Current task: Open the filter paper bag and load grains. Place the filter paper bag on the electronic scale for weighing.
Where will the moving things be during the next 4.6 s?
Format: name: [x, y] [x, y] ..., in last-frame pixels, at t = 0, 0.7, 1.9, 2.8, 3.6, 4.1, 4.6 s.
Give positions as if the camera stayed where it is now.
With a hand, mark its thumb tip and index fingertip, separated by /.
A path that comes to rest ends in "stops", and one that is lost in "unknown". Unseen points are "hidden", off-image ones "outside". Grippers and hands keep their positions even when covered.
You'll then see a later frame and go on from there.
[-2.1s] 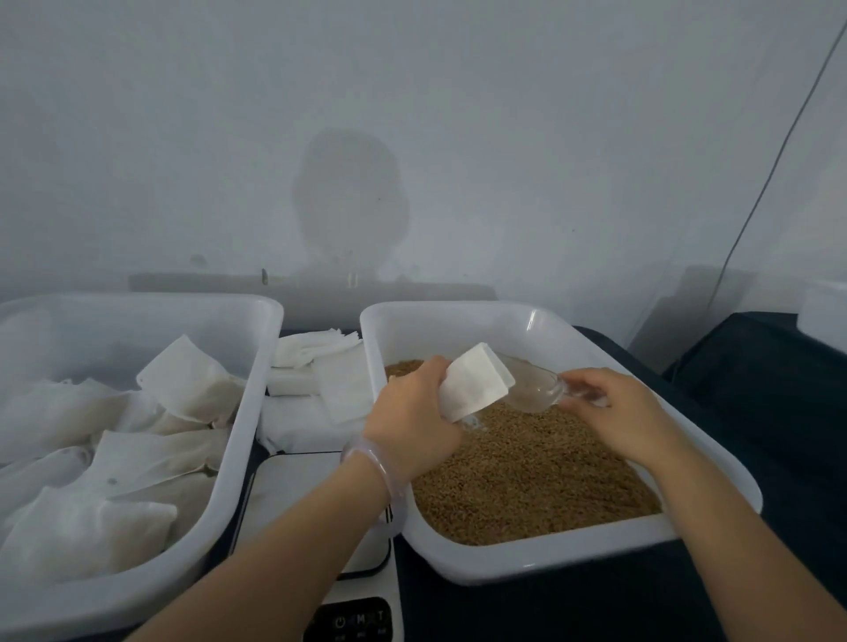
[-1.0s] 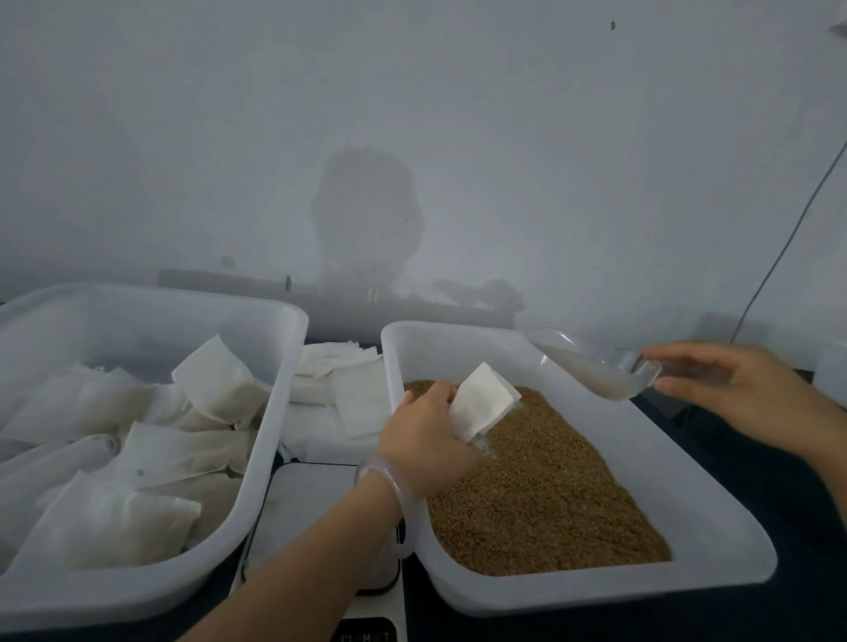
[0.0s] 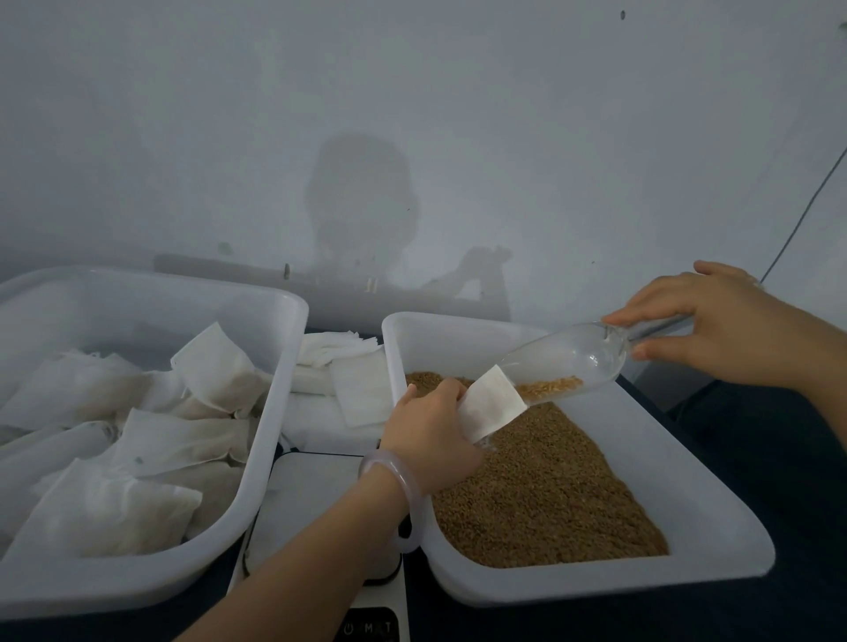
clear plastic scoop: [577, 359] [574, 361] [516, 495] [460, 512] stops
white filter paper bag: [490, 404] [489, 404] [462, 355] [319, 444] [318, 488] stops
left hand: [485, 435]/[468, 403] [483, 434]/[467, 406] [489, 419]/[479, 396] [356, 436]/[299, 445] [337, 479]/[318, 471] [334, 485]/[340, 444] [342, 491]/[334, 453]
right hand: [617, 350]/[598, 322] [618, 354]/[599, 324] [534, 465]/[525, 422] [341, 450]/[380, 449] [329, 486]/[341, 480] [331, 490]/[340, 437] [321, 499]/[340, 447]

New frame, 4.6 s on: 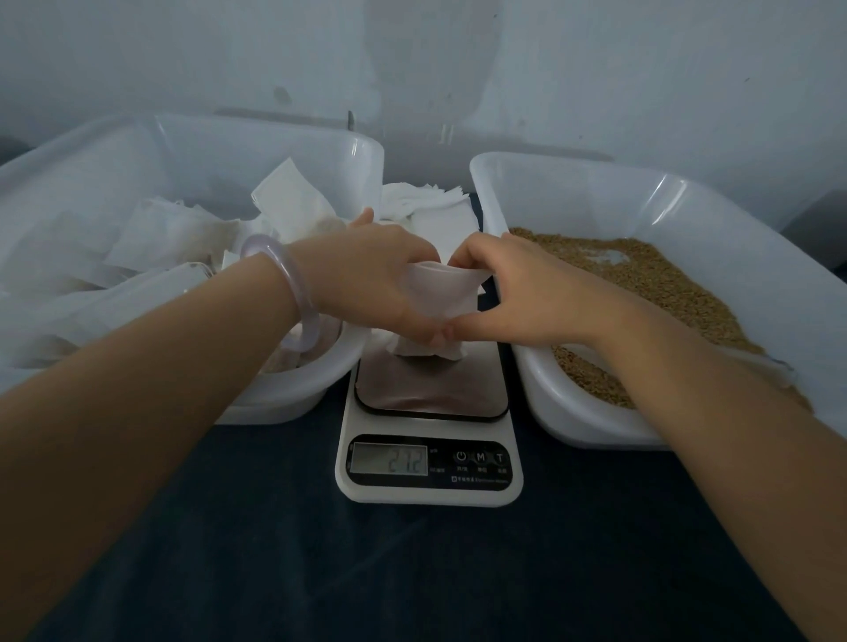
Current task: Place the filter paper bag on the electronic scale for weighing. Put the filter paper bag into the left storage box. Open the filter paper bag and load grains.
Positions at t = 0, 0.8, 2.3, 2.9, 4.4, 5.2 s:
white filter paper bag: [437, 307] [443, 299] [197, 214] stops
white filter paper bag: [445, 226] [445, 226] [445, 226] [444, 257] [468, 266] [450, 229]
left hand: [452, 330]/[436, 297] [452, 320]/[415, 316] [299, 136]/[292, 112] [385, 197]/[403, 179] [450, 217]/[417, 236] [479, 228]/[422, 217]
right hand: [431, 337]/[445, 289] [445, 285]/[454, 286] [465, 242]/[464, 218] [412, 220]/[423, 230] [492, 172]/[472, 204] [482, 190]/[462, 229]

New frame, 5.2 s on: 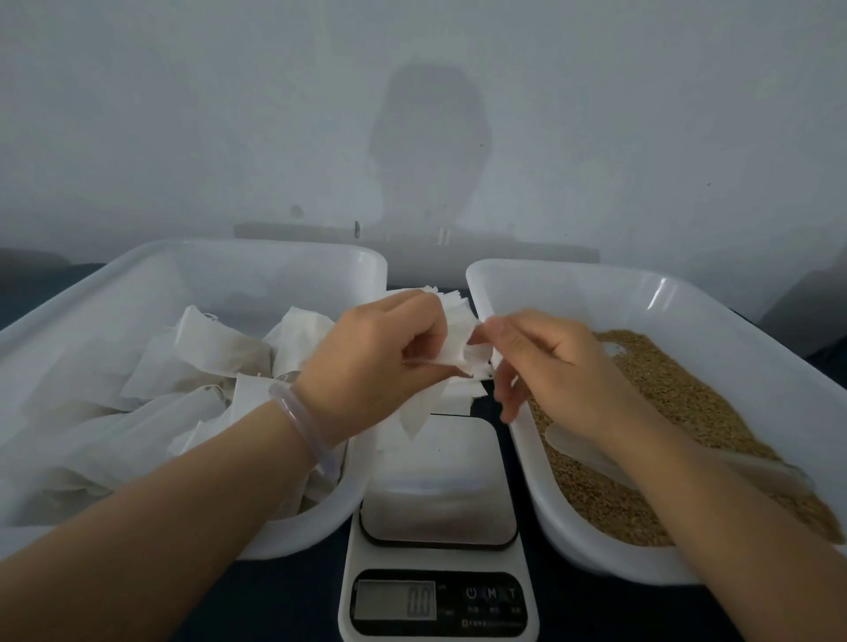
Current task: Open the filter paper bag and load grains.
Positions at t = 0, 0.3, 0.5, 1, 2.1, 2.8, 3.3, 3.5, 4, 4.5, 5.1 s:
clear plastic scoop: [598, 457] [598, 457] [598, 457] [598, 457] [631, 455] [601, 422] [655, 462] [659, 453] [634, 488] [722, 430] [765, 368]
white filter paper bag: [447, 355] [464, 352] [460, 361] [465, 366] [437, 349] [428, 352] [433, 351] [438, 356] [582, 349] [595, 343] [614, 375]
left hand: [474, 359]/[421, 352] [483, 402]/[474, 292] [448, 401]/[460, 308] [469, 442]/[470, 301] [452, 355]/[437, 339] [469, 356]/[436, 325] [475, 363]/[437, 331] [483, 373]/[451, 336] [630, 384]/[589, 344] [645, 343]/[601, 322] [645, 391]/[604, 351]
right hand: [474, 327]/[458, 360] [487, 354]/[466, 366] [488, 366]/[463, 369] [483, 385]/[507, 396] [671, 456]/[652, 418] [640, 451]/[638, 426] [700, 474]/[671, 446] [713, 472]/[681, 438] [685, 501]/[646, 459] [806, 446]/[759, 402] outside/[822, 334]

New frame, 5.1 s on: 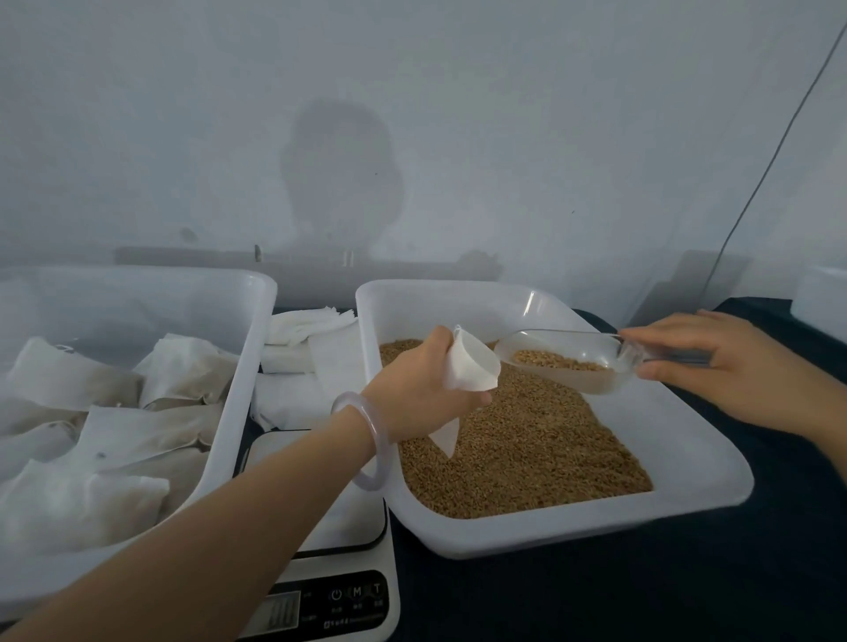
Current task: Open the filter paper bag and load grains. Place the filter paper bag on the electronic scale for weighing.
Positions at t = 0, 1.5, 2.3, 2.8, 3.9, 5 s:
clear plastic scoop: [577, 360] [566, 354] [563, 335] [539, 319] [523, 452] [523, 452]
white filter paper bag: [464, 376] [462, 383] [462, 379] [463, 380] [334, 362] [307, 441]
left hand: [491, 388]/[460, 355] [493, 382]/[464, 353] [499, 381]/[466, 362] [504, 380]/[470, 359] [347, 300]/[386, 261] [318, 456]/[294, 442]
right hand: [637, 372]/[609, 329] [610, 351]/[582, 328] [617, 343]/[589, 307] [593, 308]/[566, 274] [365, 397]/[339, 351] [305, 472]/[331, 438]

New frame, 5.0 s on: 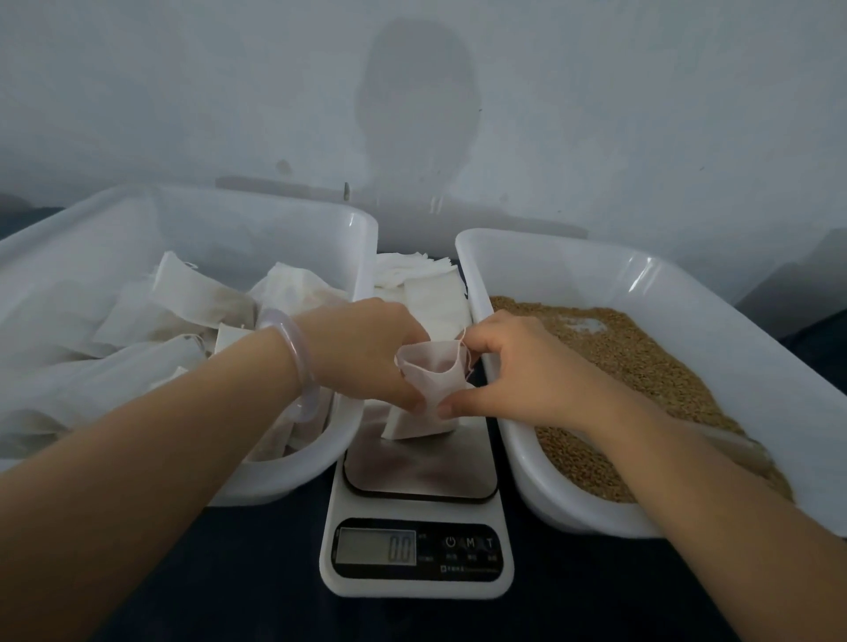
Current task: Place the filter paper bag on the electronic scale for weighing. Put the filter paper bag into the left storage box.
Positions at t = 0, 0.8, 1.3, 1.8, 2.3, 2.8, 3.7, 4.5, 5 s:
white filter paper bag: [429, 388] [429, 390] [428, 387] [433, 385] [433, 395] [429, 389] [423, 396] [457, 351] [464, 340]
left hand: [434, 404]/[411, 387] [431, 401]/[404, 388] [425, 379]/[400, 378] [439, 397]/[399, 380] [440, 403]/[413, 391] [449, 403]/[420, 378] [438, 374]/[416, 376] [487, 395]/[477, 353] [473, 398]/[482, 340]
right hand: [428, 418]/[461, 388] [427, 424]/[462, 390] [427, 422]/[457, 387] [428, 418]/[460, 390] [428, 416]/[452, 389] [427, 419]/[439, 361] [432, 401]/[436, 348] [468, 315]/[464, 329] [503, 275]/[477, 322]

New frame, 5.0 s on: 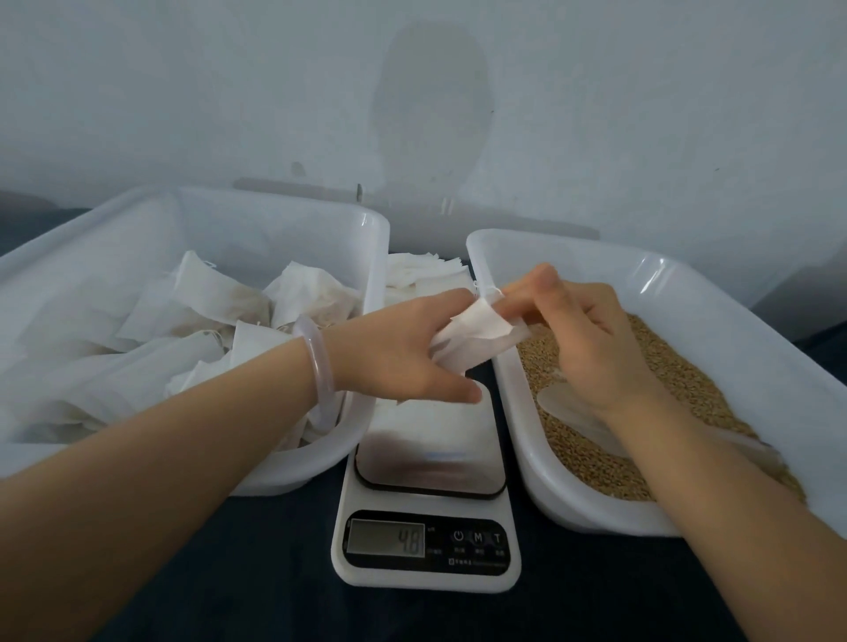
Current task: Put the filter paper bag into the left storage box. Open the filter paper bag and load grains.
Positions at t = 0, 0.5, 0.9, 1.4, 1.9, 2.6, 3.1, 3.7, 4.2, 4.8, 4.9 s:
clear plastic scoop: [589, 420] [589, 420] [589, 420] [589, 420] [617, 403] [731, 349] [705, 398] [634, 446] [669, 411] [699, 399] [701, 398]
white filter paper bag: [474, 336] [477, 322] [471, 320] [470, 301] [464, 284] [465, 290] stops
left hand: [483, 393]/[491, 337] [467, 372]/[487, 287] [453, 364]/[461, 314] [476, 338]/[473, 328] [479, 335]/[471, 296] [480, 331]/[474, 298] [479, 332]/[474, 303] [475, 334]/[469, 306] [475, 335]/[472, 304] [471, 346]/[467, 303] [460, 349]/[459, 302]
right hand: [513, 272]/[487, 318] [483, 323]/[484, 290] [481, 327]/[480, 289] [602, 291]/[589, 278] [686, 435]/[689, 407] [818, 341]/[782, 328] [778, 397]/[744, 364] [684, 453]/[643, 420] [757, 400]/[724, 376] [787, 411]/[750, 378] [788, 413]/[754, 377]

